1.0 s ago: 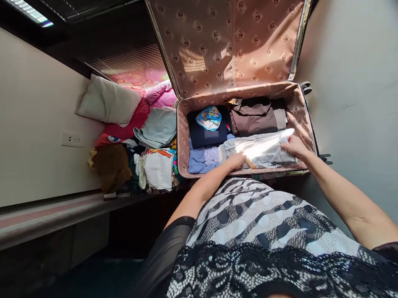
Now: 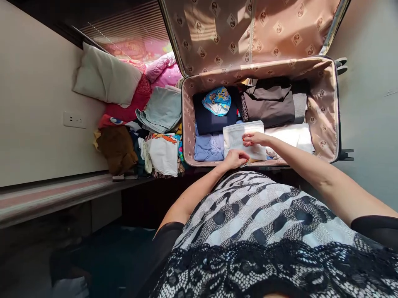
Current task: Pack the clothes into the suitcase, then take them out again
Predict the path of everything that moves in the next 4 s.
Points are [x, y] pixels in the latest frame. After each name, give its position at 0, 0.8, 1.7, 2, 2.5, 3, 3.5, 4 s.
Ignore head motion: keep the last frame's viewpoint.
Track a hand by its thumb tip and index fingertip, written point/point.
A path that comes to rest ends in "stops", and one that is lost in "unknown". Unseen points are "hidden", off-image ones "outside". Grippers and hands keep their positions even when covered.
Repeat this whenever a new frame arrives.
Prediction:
left hand: [245, 161]/[250, 161] [248, 160]/[251, 150] [245, 164]/[247, 156] [246, 163]/[249, 161] [249, 171]/[253, 168] [250, 164]/[252, 169] [246, 164]/[249, 169] [245, 165]/[247, 169]
right hand: [240, 141]/[242, 141] [252, 159]/[249, 147] [249, 168]/[249, 170] [251, 168]/[253, 171] [253, 168]/[255, 171] [256, 166]/[258, 168] [254, 166]/[255, 169] [250, 167]/[250, 170]

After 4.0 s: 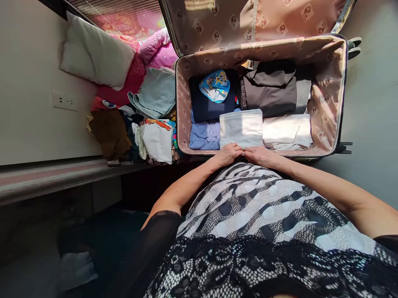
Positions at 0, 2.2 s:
light grey garment: [241, 129] [231, 127]
left hand: [239, 155]/[242, 159] [223, 125]/[216, 116]
right hand: [245, 157]/[245, 160] [239, 123]/[238, 120]

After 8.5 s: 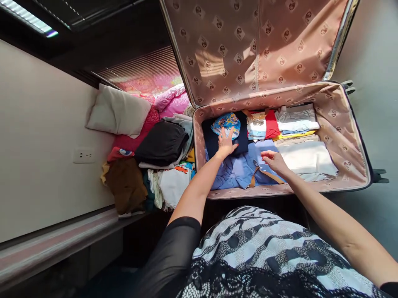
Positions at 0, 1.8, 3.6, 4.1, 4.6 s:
small blue patterned garment: [226, 125] [190, 155] stops
navy garment: [218, 141] [226, 134] [230, 146] [226, 146] [223, 146]
white folded garment: [306, 158] [306, 158] [305, 159] [265, 153] [233, 148]
left hand: [236, 145]/[231, 129] [234, 160]/[231, 142] [223, 145]/[222, 146] unknown

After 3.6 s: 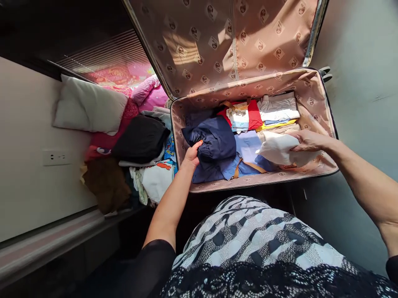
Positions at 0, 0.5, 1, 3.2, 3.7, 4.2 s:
navy garment: [213, 139] [209, 139] [206, 140] [168, 153] stops
white folded garment: [283, 149] [246, 145] [215, 141] [152, 179] stops
small white and blue printed garment: [238, 117] [238, 117] [238, 117] [236, 119] [220, 119] [241, 121]
red garment: [254, 115] [254, 115] [254, 115] [248, 110] [244, 115] [241, 116]

